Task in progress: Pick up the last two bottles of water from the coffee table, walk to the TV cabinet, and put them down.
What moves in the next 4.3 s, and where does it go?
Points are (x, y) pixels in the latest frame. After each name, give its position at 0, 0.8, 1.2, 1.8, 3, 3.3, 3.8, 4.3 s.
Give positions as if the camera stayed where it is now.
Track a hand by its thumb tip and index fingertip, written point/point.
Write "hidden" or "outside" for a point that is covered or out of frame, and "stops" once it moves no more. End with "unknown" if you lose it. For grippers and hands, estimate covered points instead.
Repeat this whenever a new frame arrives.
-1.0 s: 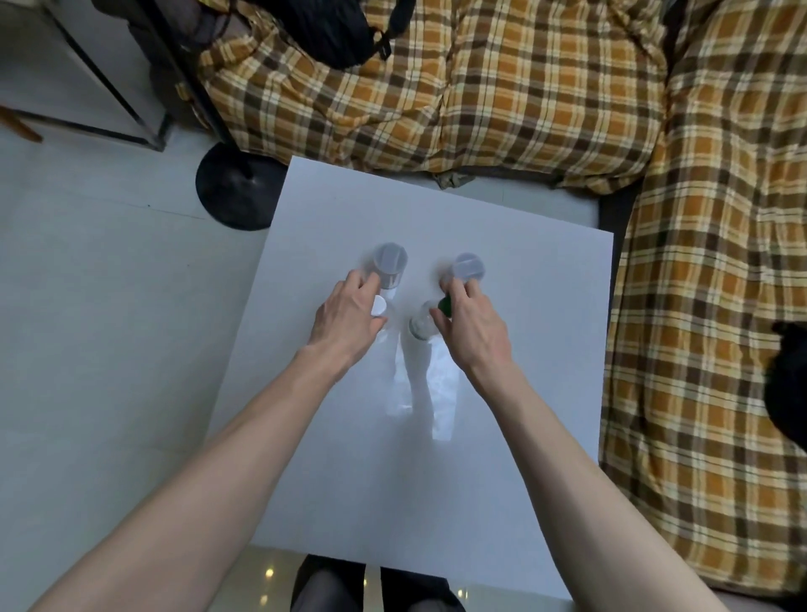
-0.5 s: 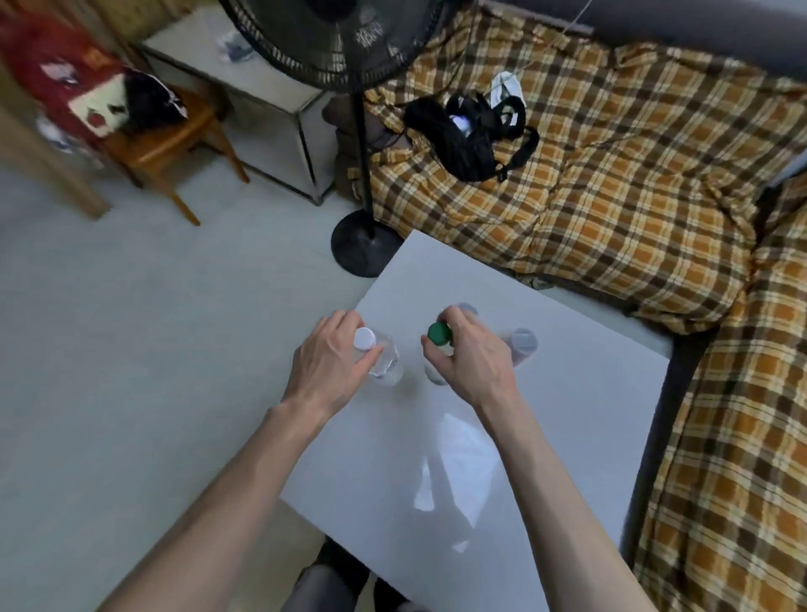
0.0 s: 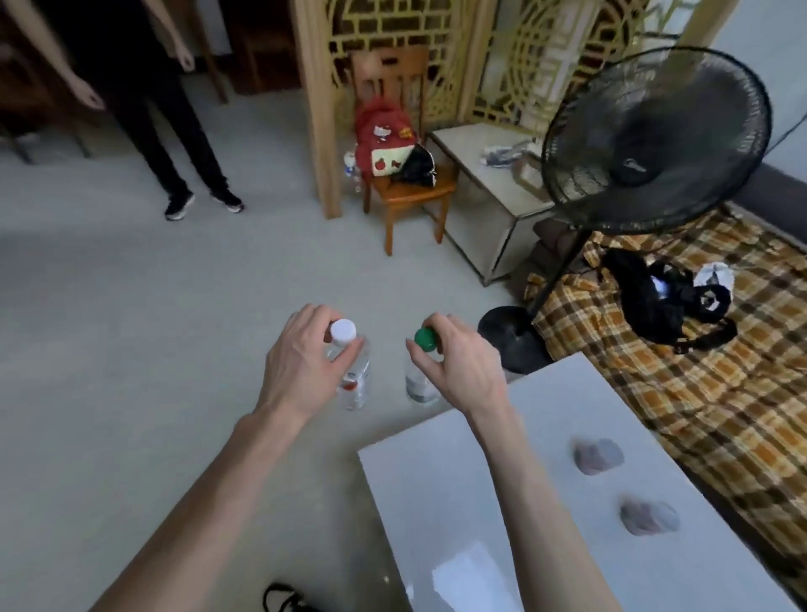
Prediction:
white-capped water bottle: (351, 368) outside outside outside outside outside outside outside
green-capped water bottle: (424, 370) outside outside outside outside outside outside outside
left hand: (358, 338)/(338, 336) outside outside outside outside outside outside outside
right hand: (410, 339)/(428, 336) outside outside outside outside outside outside outside

